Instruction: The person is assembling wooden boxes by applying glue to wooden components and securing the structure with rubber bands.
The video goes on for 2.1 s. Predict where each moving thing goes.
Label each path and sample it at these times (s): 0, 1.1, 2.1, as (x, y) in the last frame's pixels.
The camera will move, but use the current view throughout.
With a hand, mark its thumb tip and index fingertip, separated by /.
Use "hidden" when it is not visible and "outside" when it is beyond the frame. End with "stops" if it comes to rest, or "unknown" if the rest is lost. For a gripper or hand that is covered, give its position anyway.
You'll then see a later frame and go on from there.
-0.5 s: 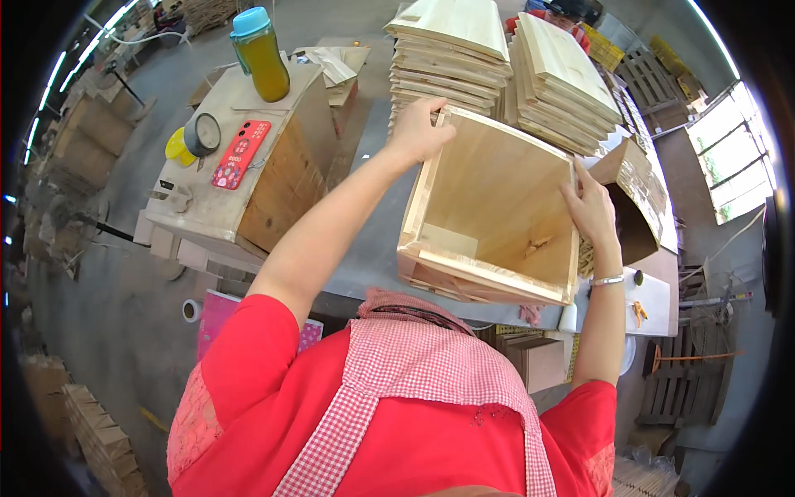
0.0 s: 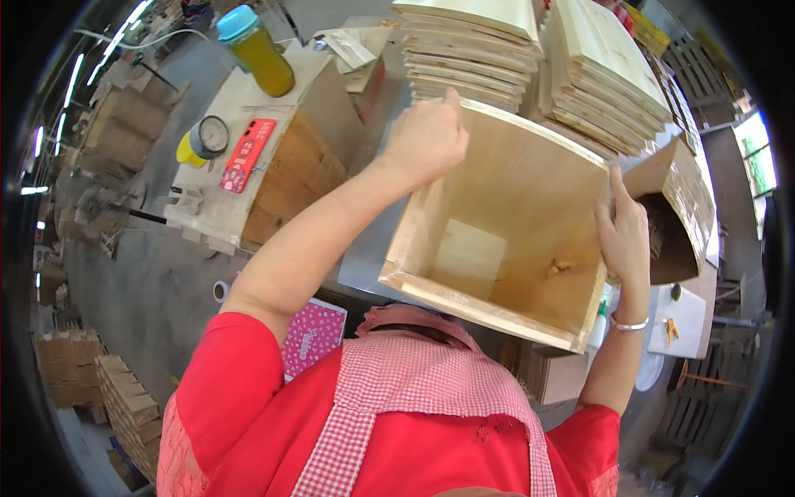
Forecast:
open wooden box: (499, 226) (385, 297) (218, 327)
left hand: (455, 126)/(448, 97) (279, 281)/(307, 271) (216, 351)/(206, 351)
right hand: (600, 204)/(612, 169) (521, 254)/(491, 233) (230, 279)/(222, 269)

